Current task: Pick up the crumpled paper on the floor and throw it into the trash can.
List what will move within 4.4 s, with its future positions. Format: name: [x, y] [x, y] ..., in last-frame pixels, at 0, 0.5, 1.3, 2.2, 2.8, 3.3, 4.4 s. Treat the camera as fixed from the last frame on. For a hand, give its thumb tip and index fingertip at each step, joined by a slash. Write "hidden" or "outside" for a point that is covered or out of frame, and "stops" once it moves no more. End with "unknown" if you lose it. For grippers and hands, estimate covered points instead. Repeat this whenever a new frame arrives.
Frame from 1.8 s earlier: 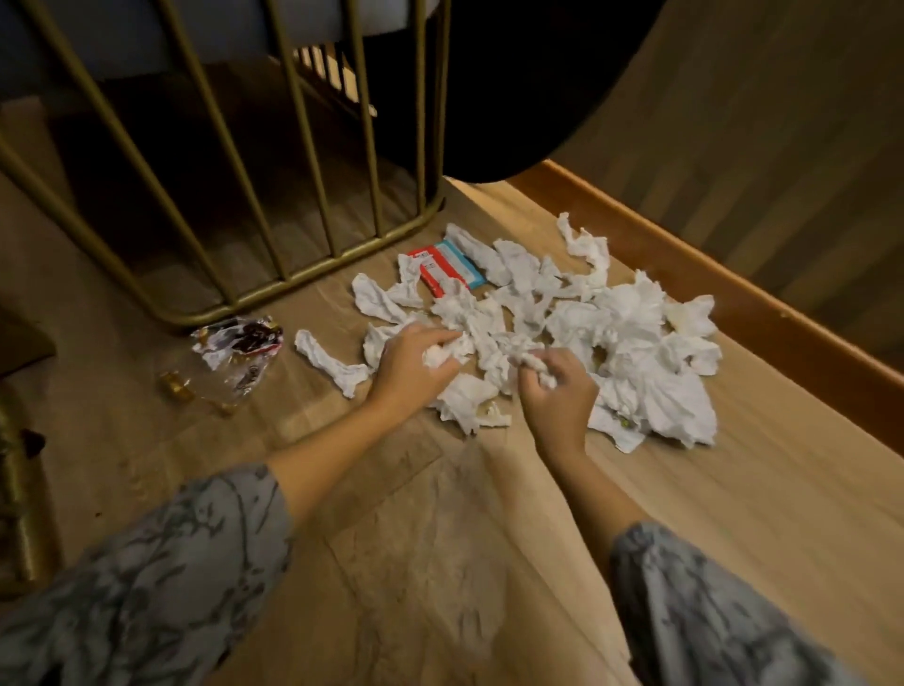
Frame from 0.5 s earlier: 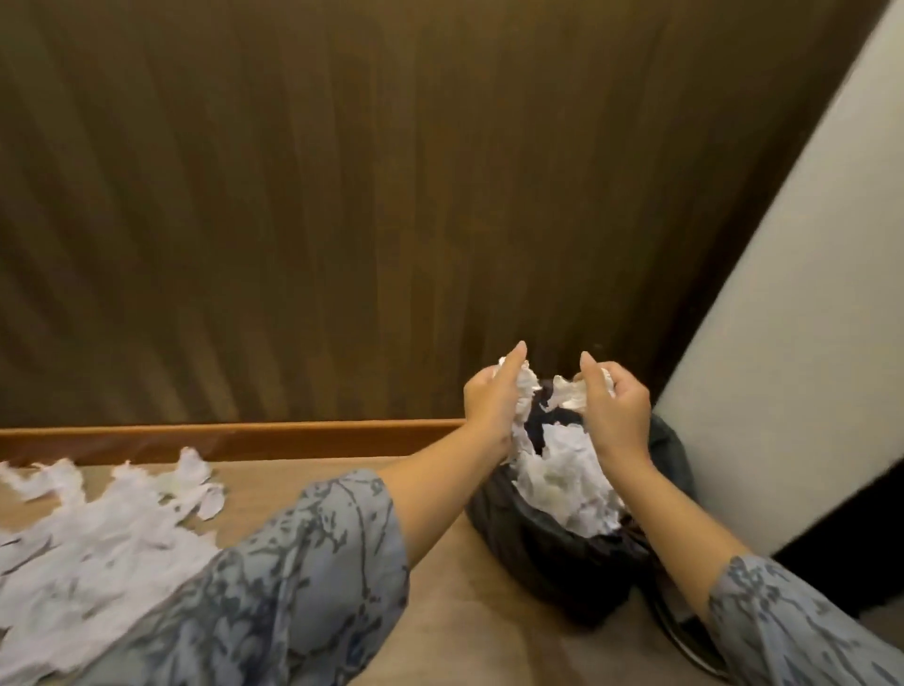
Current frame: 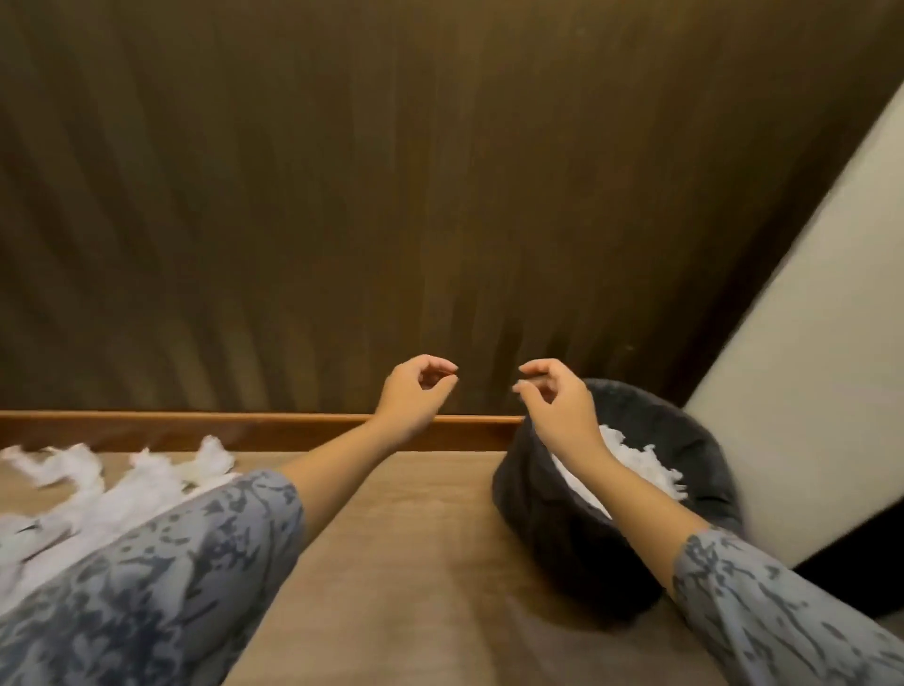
crumpled white tissue wad: outside outside outside outside outside outside [370, 375]
crumpled white tissue wad: outside outside outside outside outside outside [526, 341]
left hand: [455, 375]/[457, 368] [78, 523]/[76, 525] outside outside outside outside [401, 320]/[406, 335]
right hand: [521, 379]/[521, 369] [53, 522]/[75, 528] outside outside outside outside [530, 322]/[532, 317]

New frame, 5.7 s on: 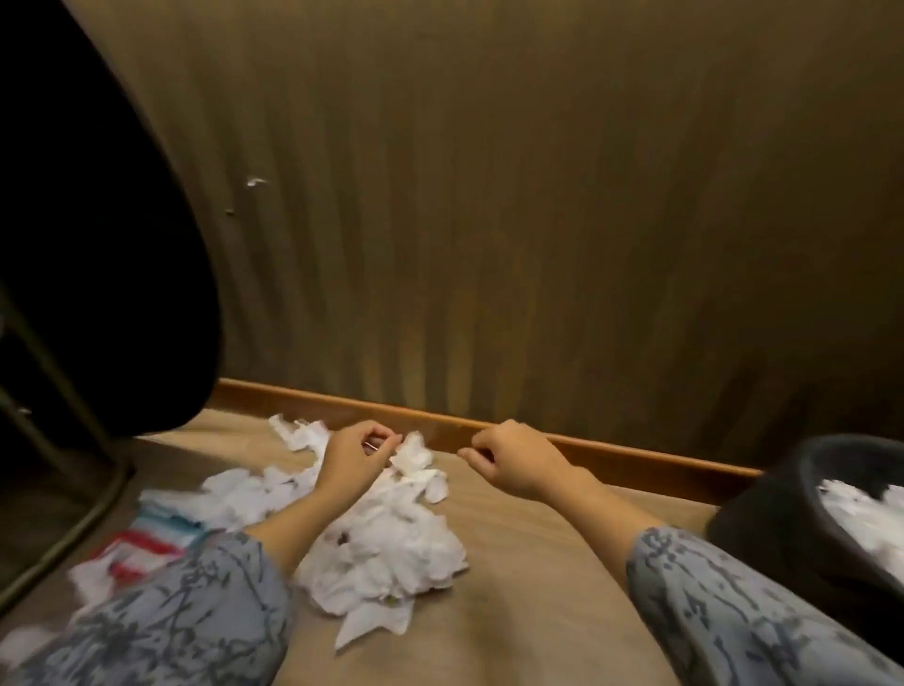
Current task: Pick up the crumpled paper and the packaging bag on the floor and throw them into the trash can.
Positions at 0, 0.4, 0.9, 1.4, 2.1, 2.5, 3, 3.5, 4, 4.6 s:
twisted white tissue: outside outside outside outside outside outside outside [184, 530] [439, 331] [855, 388]
clear printed plastic wrapper: outside outside outside outside outside outside outside [210, 533] [459, 353] [855, 398]
red and blue packet: [148, 545] [148, 545] [148, 545] [148, 545] [148, 545] [129, 652] outside [293, 488] [504, 332] outside
crumpled white tissue wad: [79, 621] [79, 621] [79, 621] [72, 623] outside [180, 612] [140, 639] [283, 469] [542, 320] outside
left hand: [397, 440]/[395, 448] [127, 626]/[129, 609] outside outside outside outside/[32, 652] outside [197, 547]/[206, 529] [474, 359]/[445, 350] [873, 404]/[860, 399]
right hand: [462, 452]/[487, 472] [201, 586]/[206, 595] outside [63, 633]/[139, 562] outside [187, 603]/[171, 621] outside/[137, 645] [280, 501]/[270, 446] [510, 331]/[529, 327] outside

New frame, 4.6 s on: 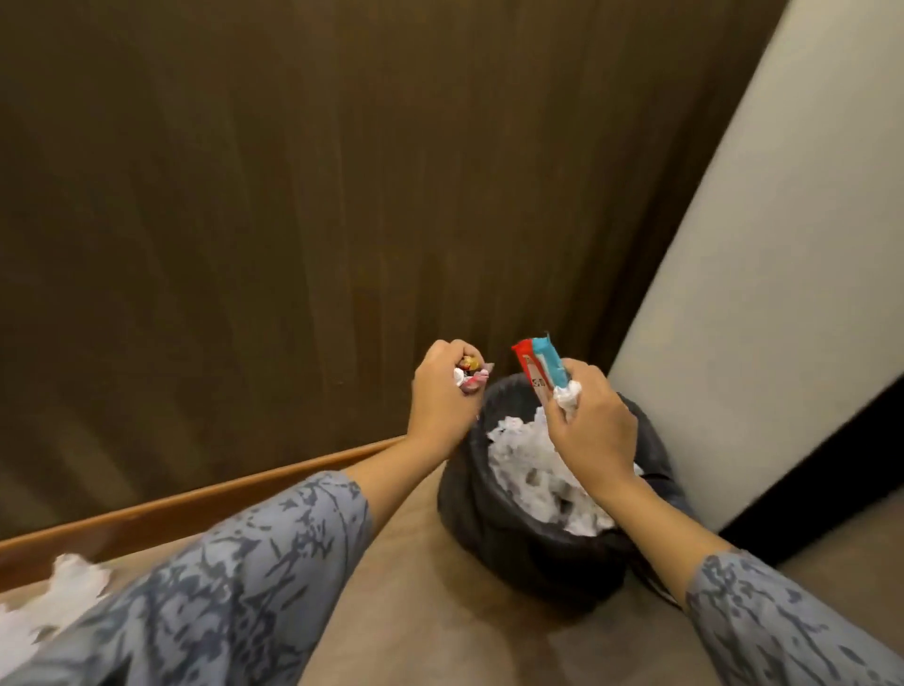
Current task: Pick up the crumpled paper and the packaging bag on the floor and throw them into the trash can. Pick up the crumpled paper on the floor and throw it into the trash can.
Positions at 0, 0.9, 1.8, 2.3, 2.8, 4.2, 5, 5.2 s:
clear printed plastic wrapper: [475, 373] [539, 423] stops
red and blue packet: [541, 368] [567, 456] [567, 456] [567, 456] [567, 456] [567, 456] [567, 456] hidden
crumpled white tissue wad: hidden hidden outside outside outside [95, 436] [551, 394] [565, 422]
crumpled white tissue wad: hidden hidden outside [124, 639] [200, 659] [213, 441] [611, 406] [592, 444]
left hand: [491, 370]/[481, 370] [345, 407]/[358, 395] outside outside outside [110, 436]/[79, 450] [547, 331]/[551, 379] [564, 395]/[563, 380]
right hand: [538, 396]/[558, 364] [392, 375]/[382, 364] outside [158, 618]/[130, 600] [182, 669]/[215, 611] [156, 427]/[238, 437] [645, 357]/[606, 387] [630, 392]/[605, 403]

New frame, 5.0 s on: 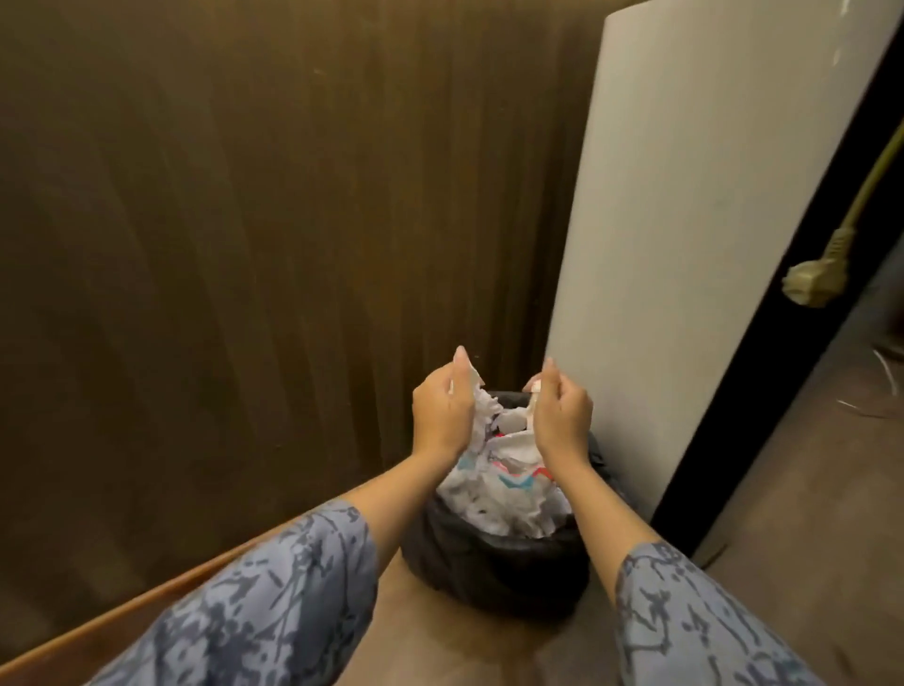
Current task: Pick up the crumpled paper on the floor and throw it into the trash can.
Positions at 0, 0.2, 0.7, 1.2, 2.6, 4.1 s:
crumpled white tissue wad: [477, 410] [500, 435] hidden hidden hidden hidden
crumpled white tissue wad: [534, 410] [529, 450] hidden hidden hidden hidden
crumpled white tissue wad: outside outside outside outside outside [284, 447]
crumpled white tissue wad: outside outside outside outside outside [355, 431]
left hand: [462, 352]/[476, 397] [494, 410]/[491, 396] [379, 423]/[388, 413] [47, 646]/[54, 646] outside [247, 453]/[231, 425]
right hand: [552, 360]/[526, 394] [551, 395]/[533, 409] [427, 395]/[423, 388] [115, 621]/[149, 635] outside [286, 441]/[289, 416]

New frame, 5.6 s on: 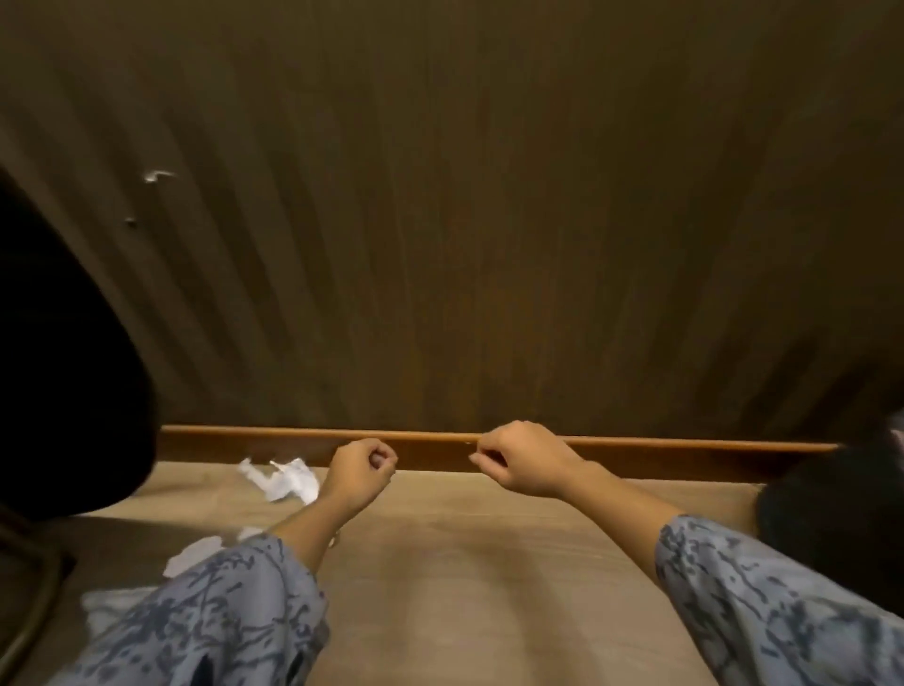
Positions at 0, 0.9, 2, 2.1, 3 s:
crumpled white tissue strip: [116, 605] [130, 596] [264, 537] [291, 528] outside
crumpled white tissue wad: [198, 556] [176, 567] [366, 527] [395, 525] outside
twisted white tissue: [285, 480] [285, 480] [263, 492] [289, 502] outside
left hand: [388, 463]/[394, 467] [201, 598]/[183, 613] [271, 542]/[282, 528] [297, 540]/[303, 535] outside
right hand: [473, 456]/[485, 470] [220, 614]/[248, 540] [425, 552]/[416, 560] [450, 543]/[438, 559] outside

